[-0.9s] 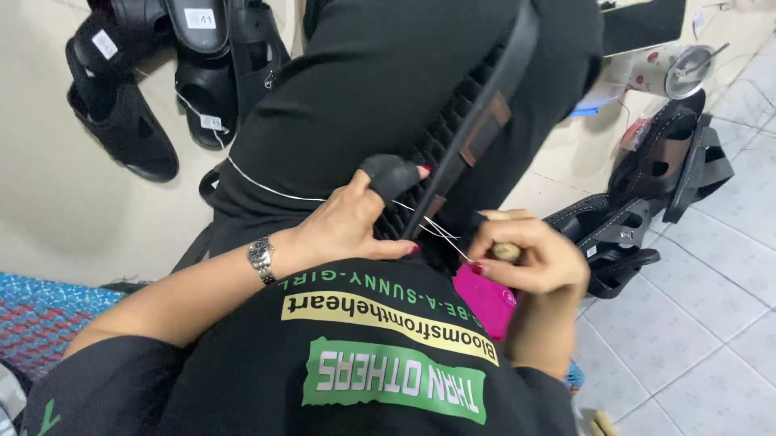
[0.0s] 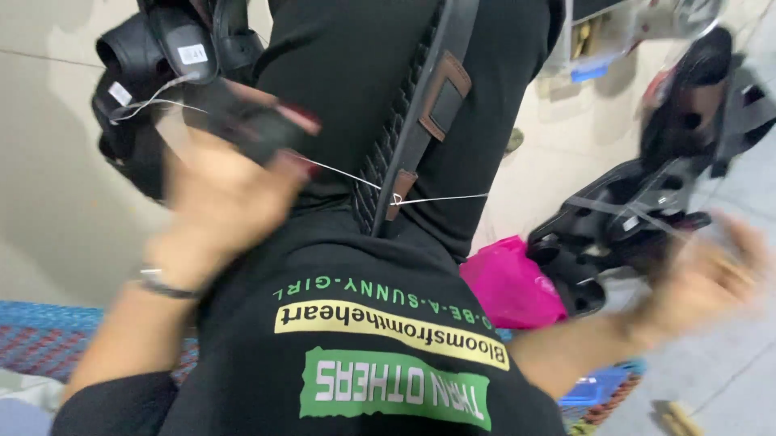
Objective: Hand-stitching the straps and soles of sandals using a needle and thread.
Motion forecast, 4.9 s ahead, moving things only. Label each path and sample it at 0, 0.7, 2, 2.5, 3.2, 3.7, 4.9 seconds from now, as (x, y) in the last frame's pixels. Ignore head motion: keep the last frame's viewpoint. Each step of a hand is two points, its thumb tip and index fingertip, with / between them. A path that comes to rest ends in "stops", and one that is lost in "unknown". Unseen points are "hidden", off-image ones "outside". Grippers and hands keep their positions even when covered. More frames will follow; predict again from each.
black sandal with brown strap patches: (422, 109) (422, 109) (423, 119) (423, 119) (433, 113) stops
wooden-handled stitching awl: (725, 260) (479, 181) (459, 200) (458, 200) (421, 186) hidden (485, 199)
left hand: (291, 160)/(306, 132) (342, 250)/(292, 257) (381, 223)/(400, 113) (390, 224)/(406, 118) (345, 233)/(353, 228) (404, 218)/(381, 193) (400, 235)/(401, 145)
right hand: (687, 228)/(739, 223) (441, 173)/(442, 180) (451, 213)/(420, 183) (452, 214)/(417, 183) (428, 200)/(432, 183) (451, 208)/(424, 187) (465, 226)/(458, 223)

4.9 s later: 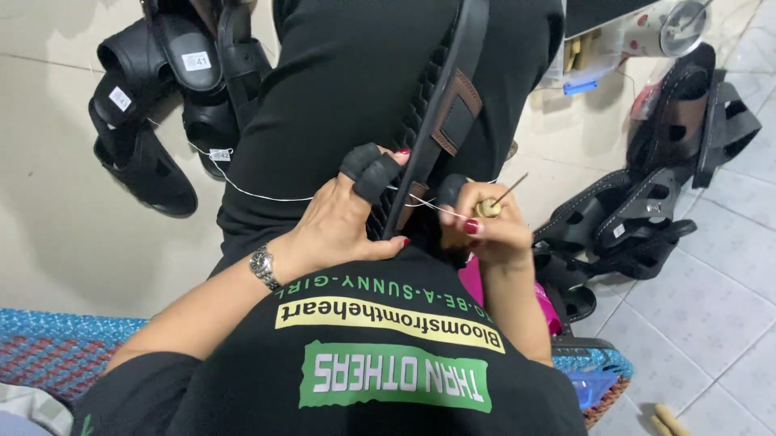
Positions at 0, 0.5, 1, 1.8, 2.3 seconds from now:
black sandal with brown strap patches: (439, 121) (412, 117) stops
wooden-handled stitching awl: (489, 208) (542, 228) (451, 226) (430, 193) (447, 175)
white thread: (410, 197) (417, 183) (402, 193) (368, 193) (409, 185)
left hand: (404, 243)/(407, 155) (300, 175)/(291, 156) (350, 224)/(359, 194) (319, 234)/(295, 251) (396, 231)/(384, 126)
right hand: (469, 235)/(462, 232) (533, 186)/(541, 177) (431, 220)/(445, 183) (406, 182)/(406, 194) (456, 203)/(448, 159)

